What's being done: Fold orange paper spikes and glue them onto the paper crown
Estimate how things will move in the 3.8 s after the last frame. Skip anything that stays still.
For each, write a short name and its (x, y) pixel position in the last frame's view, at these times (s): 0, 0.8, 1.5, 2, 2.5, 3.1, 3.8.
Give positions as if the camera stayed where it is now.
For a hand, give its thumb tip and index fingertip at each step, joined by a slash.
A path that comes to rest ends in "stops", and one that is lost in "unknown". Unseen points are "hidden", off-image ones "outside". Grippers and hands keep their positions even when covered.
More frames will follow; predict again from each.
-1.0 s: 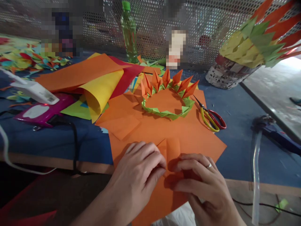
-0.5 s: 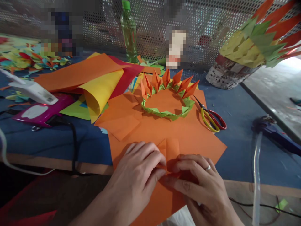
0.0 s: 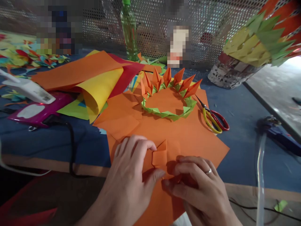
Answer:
left hand: (156, 163)/(155, 154) (164, 194)/(171, 178) (159, 194)/(167, 180) (158, 194)/(165, 187) (161, 196)/(172, 188) (166, 201)/(170, 181) (170, 205)/(171, 181)
right hand: (180, 179)/(168, 186) (186, 190)/(171, 188) (175, 170)/(175, 170) (173, 169)/(176, 169) (173, 169)/(175, 170) (172, 167)/(179, 160) (170, 170)/(180, 159)

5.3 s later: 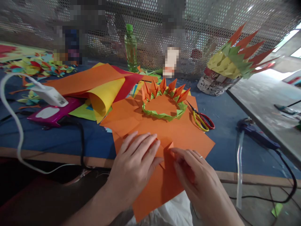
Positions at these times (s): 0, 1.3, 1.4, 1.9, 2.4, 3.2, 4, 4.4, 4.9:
small folded orange paper piece: (165, 154) (167, 150) (167, 150) (168, 150) (167, 149) (165, 149) (161, 154) (161, 155) (160, 150)
left hand: (160, 155)/(160, 144) (164, 153)/(166, 156) (164, 152)/(165, 157) (162, 151)/(167, 145) (160, 149)/(161, 135) (152, 151)/(158, 132) (150, 164)/(154, 151) (152, 164)/(158, 156) (147, 162)/(157, 157)
right hand: (178, 164)/(171, 153) (187, 164)/(176, 163) (188, 164)/(177, 164) (187, 165)/(176, 161) (181, 163)/(172, 160) (181, 161)/(172, 159) (184, 162)/(172, 156) (184, 161)/(170, 153) (164, 168)/(158, 160)

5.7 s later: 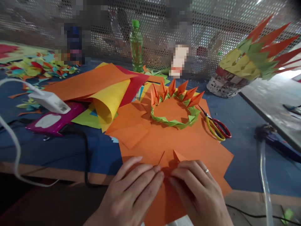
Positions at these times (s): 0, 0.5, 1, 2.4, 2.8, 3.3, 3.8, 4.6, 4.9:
small folded orange paper piece: (168, 166) (167, 164) (167, 161) (170, 163) (169, 163) (170, 159) (163, 159) (168, 166) (170, 170)
left hand: (150, 185)/(164, 174) (153, 183)/(163, 176) (154, 180)/(163, 171) (152, 177)/(161, 170) (150, 177)/(160, 169) (158, 184)/(163, 170) (171, 190)/(175, 174) (161, 179)/(173, 174) (158, 183)/(177, 174)
right hand: (174, 178)/(172, 177) (174, 175)/(171, 172) (173, 171)/(175, 174) (184, 171)/(176, 161) (188, 175)/(177, 167) (182, 187)/(171, 175) (181, 186)/(171, 169) (192, 186)/(176, 177) (194, 187)/(179, 179)

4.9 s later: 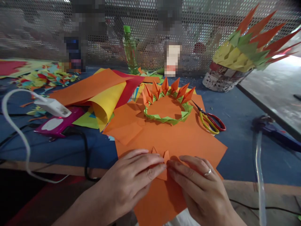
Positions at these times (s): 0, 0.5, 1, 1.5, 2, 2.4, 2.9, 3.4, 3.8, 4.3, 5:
small folded orange paper piece: (161, 163) (166, 166) (168, 166) (167, 164) (166, 162) (166, 161) (161, 161) (161, 161) (161, 160) (161, 162) (168, 168)
left hand: (149, 175)/(168, 166) (158, 180)/(166, 176) (162, 173)/(167, 176) (161, 172)/(166, 177) (162, 165)/(166, 171) (161, 166)/(164, 172) (156, 162)/(157, 149) (149, 162)/(154, 146) (145, 164)/(157, 147) (144, 170)/(159, 159) (141, 178)/(168, 168)
right hand: (184, 178)/(170, 171) (187, 178)/(175, 167) (181, 176)/(176, 177) (179, 175)/(176, 174) (178, 173)/(179, 174) (177, 172)/(178, 174) (180, 170)/(177, 163) (181, 172)/(177, 167) (184, 179)/(170, 167) (186, 174)/(170, 164) (173, 186)/(171, 173)

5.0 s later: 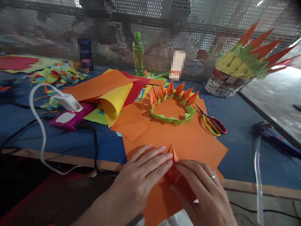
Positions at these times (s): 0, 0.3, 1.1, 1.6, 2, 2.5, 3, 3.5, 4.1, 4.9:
small folded orange paper piece: (173, 163) (170, 158) (176, 158) (174, 156) (174, 155) (173, 154) (171, 154) (173, 152) (171, 153) (176, 161)
left hand: (147, 171)/(173, 164) (158, 172)/(172, 165) (171, 159)/(175, 163) (169, 158)/(169, 164) (168, 156)/(167, 163) (166, 154)/(167, 152) (162, 154)/(166, 146) (164, 154)/(167, 143) (164, 156)/(168, 147) (167, 176)/(174, 172)
right hand: (177, 180)/(175, 168) (186, 170)/(176, 161) (185, 165)/(183, 165) (185, 164)/(186, 165) (184, 163)/(187, 165) (188, 164)/(187, 158) (189, 164)/(186, 157) (192, 154)/(184, 147) (186, 166)/(174, 160) (190, 176)/(179, 169)

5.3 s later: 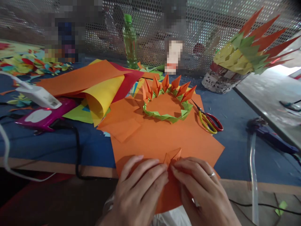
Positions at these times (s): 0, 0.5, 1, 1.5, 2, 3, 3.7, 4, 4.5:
small folded orange paper piece: (171, 161) (169, 164) (167, 163) (167, 162) (168, 161) (168, 160) (165, 164) (171, 160) (173, 159)
left hand: (155, 179)/(171, 176) (152, 176)/(167, 172) (155, 177)/(163, 176) (157, 177)/(163, 170) (160, 176)/(164, 170) (160, 179)/(163, 171) (154, 186)/(159, 177) (165, 189)/(166, 176) (164, 184)/(168, 175)
right hand: (184, 181)/(172, 171) (177, 176)/(172, 174) (174, 168)/(174, 171) (172, 168)/(175, 168) (173, 167)/(176, 170) (167, 162)/(177, 157) (169, 158)/(176, 158) (168, 157)/(182, 149) (183, 147)/(187, 147)

